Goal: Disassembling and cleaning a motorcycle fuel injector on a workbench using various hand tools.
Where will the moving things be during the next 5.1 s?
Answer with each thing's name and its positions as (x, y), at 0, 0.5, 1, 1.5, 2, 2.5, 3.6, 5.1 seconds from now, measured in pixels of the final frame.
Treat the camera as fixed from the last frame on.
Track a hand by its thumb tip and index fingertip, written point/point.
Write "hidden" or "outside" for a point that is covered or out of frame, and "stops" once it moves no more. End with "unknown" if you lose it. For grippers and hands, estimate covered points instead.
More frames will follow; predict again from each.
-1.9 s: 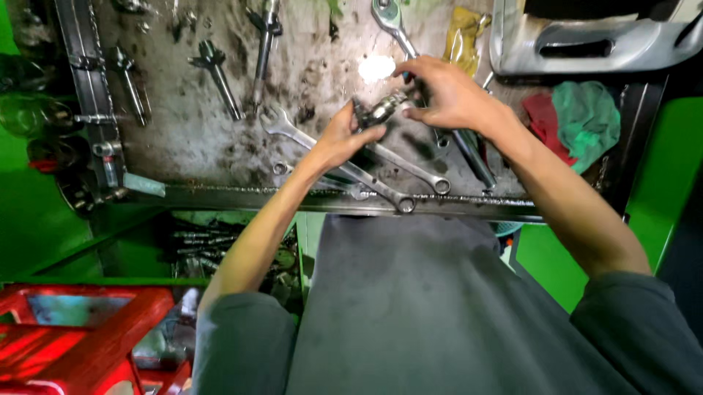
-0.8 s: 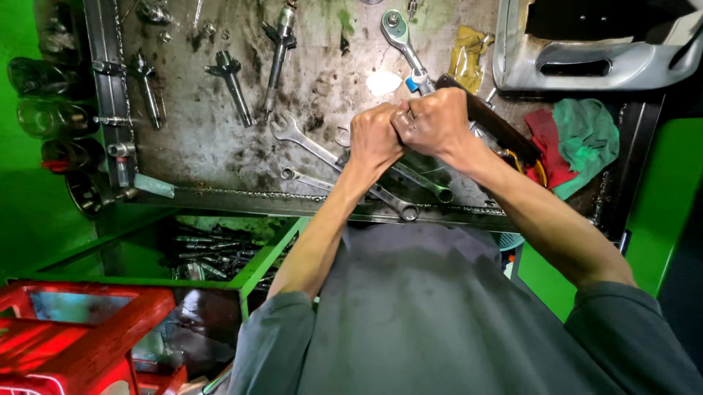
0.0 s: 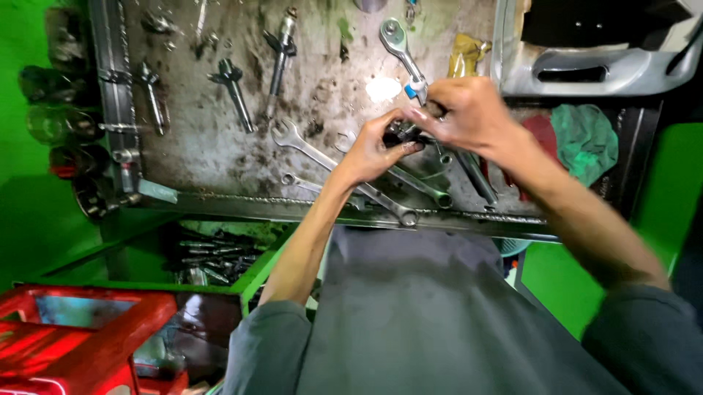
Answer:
metal fuel injector: (398, 134) (372, 138) (354, 126) (341, 142) hidden hidden (309, 148) (262, 150)
small combination wrench: (319, 189) (319, 189) (319, 189) (319, 189) hidden hidden hidden (305, 182)
left hand: (426, 146)/(421, 122) (390, 146)/(394, 122) (360, 136)/(356, 118) (346, 149)/(349, 129) (336, 151)/(330, 144) (338, 158)/(326, 160) (309, 167)/(319, 141) (275, 175)/(277, 156)
right hand: (411, 110)/(438, 118) (417, 116)/(419, 115) (441, 136)/(442, 111) (370, 132)/(374, 117) (315, 136)/(337, 163) (335, 148)/(355, 151) (341, 130)/(340, 128) (335, 209)/(329, 181)

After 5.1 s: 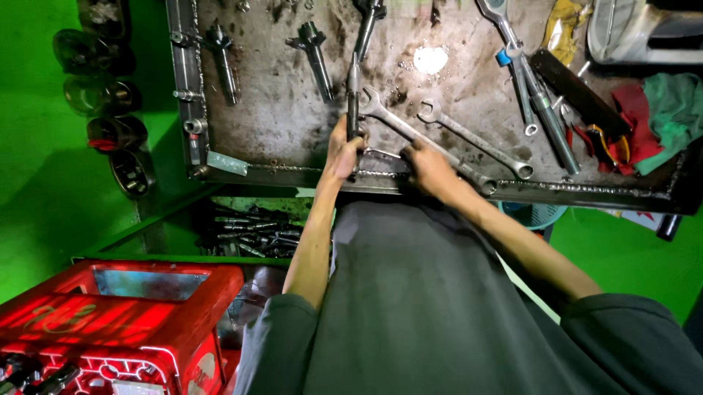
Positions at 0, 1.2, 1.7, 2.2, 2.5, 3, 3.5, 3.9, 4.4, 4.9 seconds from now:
metal fuel injector: (353, 118) (360, 128) (358, 130) (358, 132) (362, 133) (362, 135) (365, 131) (360, 133) (359, 136) (361, 130)
large combination wrench: (426, 143) (469, 133) (468, 174) (453, 178) (468, 177) (452, 184) (455, 181) (466, 180) (443, 197) (432, 194)
small combination wrench: (382, 154) (398, 166) stops
left hand: (366, 145)/(366, 125) (374, 130)/(362, 138) (376, 133)/(365, 136) (370, 131)/(361, 132) (374, 136)/(364, 138) (377, 138)/(367, 140) (379, 138)/(371, 139) (368, 139)/(365, 140) (366, 140)/(361, 142) (373, 138)/(366, 137)
right hand: (412, 181)/(406, 152) (479, 167)/(471, 126) (471, 193)/(472, 184) (448, 189)/(433, 166) (464, 179)/(464, 173) (450, 198)/(431, 184) (463, 189)/(451, 177) (485, 199)/(481, 182) (466, 209)/(438, 179) (433, 205)/(423, 199)

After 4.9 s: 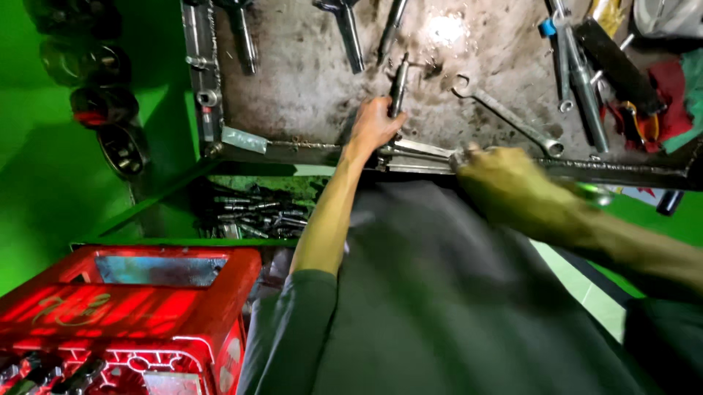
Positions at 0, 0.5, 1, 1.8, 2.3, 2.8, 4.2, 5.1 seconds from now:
metal fuel injector: (394, 108) (406, 94) (411, 96) (408, 102) (409, 86) (401, 89) (357, 122) (396, 96)
large combination wrench: (483, 176) (497, 191) (497, 189) (497, 190) (516, 166) (487, 114) (486, 106) (483, 101)
small combination wrench: (424, 149) (424, 149) (424, 149) (424, 149) (424, 149) (424, 149) (390, 125) (417, 136)
left hand: (408, 116)/(398, 115) (420, 78)/(419, 81) (426, 75)/(423, 78) (422, 89)/(422, 97) (423, 73)/(420, 88) (424, 47)/(414, 73) (360, 105)/(357, 103) (419, 100)/(405, 75)
right hand: (483, 187)/(470, 181) (569, 221)/(562, 217) (568, 215)/(561, 191) (555, 205)/(565, 202) (601, 194)/(581, 173) (542, 140)/(554, 124) (418, 154)/(420, 128) (526, 107)/(528, 100)

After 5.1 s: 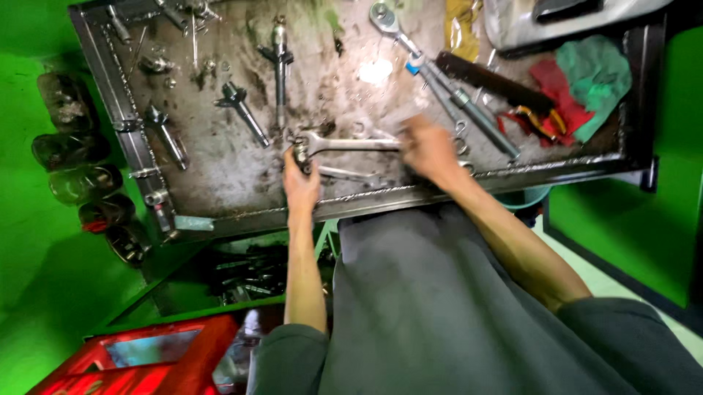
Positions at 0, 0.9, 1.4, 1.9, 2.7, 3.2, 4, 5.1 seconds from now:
metal fuel injector: (302, 160) (366, 153) (394, 148) (388, 165) (388, 165) (381, 162) (379, 151) (378, 151)
slim shiny combination wrench: (442, 99) outside outside outside (501, 81) (451, 165) (420, 214) (414, 206)
left hand: (315, 162)/(296, 146) (383, 149)/(361, 139) (425, 134)/(400, 117) (468, 99)/(460, 86) (453, 132)/(443, 128) (392, 169)/(365, 146) (386, 136)/(364, 122) (385, 138)/(368, 122)
right hand: (403, 146)/(405, 139) (624, 17)/(621, 17) outside outside (485, 80)/(474, 92) (461, 172)/(454, 165) (434, 221)/(434, 217) (425, 213)/(421, 215)

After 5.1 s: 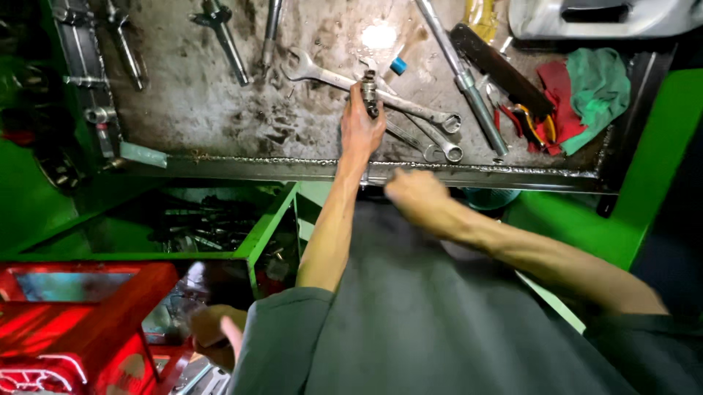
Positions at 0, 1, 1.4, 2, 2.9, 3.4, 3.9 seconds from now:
metal fuel injector: (369, 115) (330, 113) (329, 113) (328, 113) (326, 111) (333, 113) (335, 115)
medium combination wrench: (415, 118) (416, 112) (454, 132) (459, 163) (473, 196) (474, 208) (484, 187)
slim shiny combination wrench: (393, 183) (367, 181) (367, 181) (367, 181) (356, 179) (364, 185) (373, 182)
left hand: (380, 103)/(364, 81) (338, 103)/(319, 81) (336, 105)/(317, 83) (336, 101)/(308, 81) (335, 105)/(306, 81) (341, 106)/(318, 82) (339, 105)/(320, 83)
right hand: (404, 193)/(399, 194) (445, 150)/(456, 130) (491, 167)/(495, 155) (439, 159)/(440, 152) (527, 191)/(441, 180) (500, 238)/(467, 201) (502, 211)/(530, 195)

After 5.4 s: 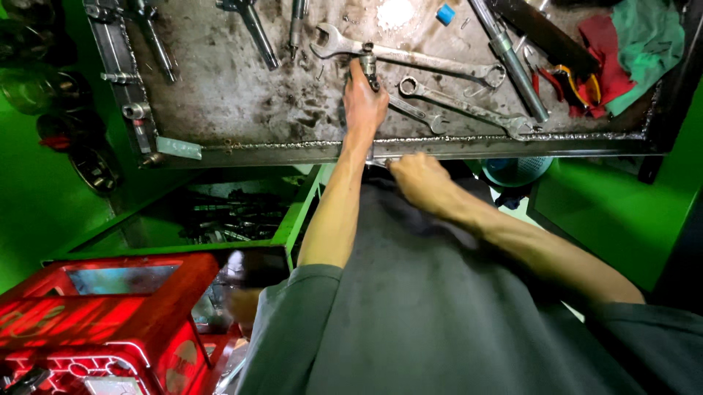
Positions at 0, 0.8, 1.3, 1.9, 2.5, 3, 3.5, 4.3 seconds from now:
medium combination wrench: (466, 108) (459, 113) (548, 179) (546, 185) (516, 150) (471, 104) (452, 101) (444, 100)
slim shiny combination wrench: (393, 160) (407, 164) (414, 157) (408, 157) (404, 160) (415, 153) (406, 160) (410, 161)
right hand: (406, 172)/(404, 177) (494, 141)/(494, 113) (618, 193)/(566, 161) (652, 179)/(635, 177) (569, 149)/(576, 158) (504, 128)/(512, 117) (428, 171)/(401, 159) (448, 136)/(445, 111)

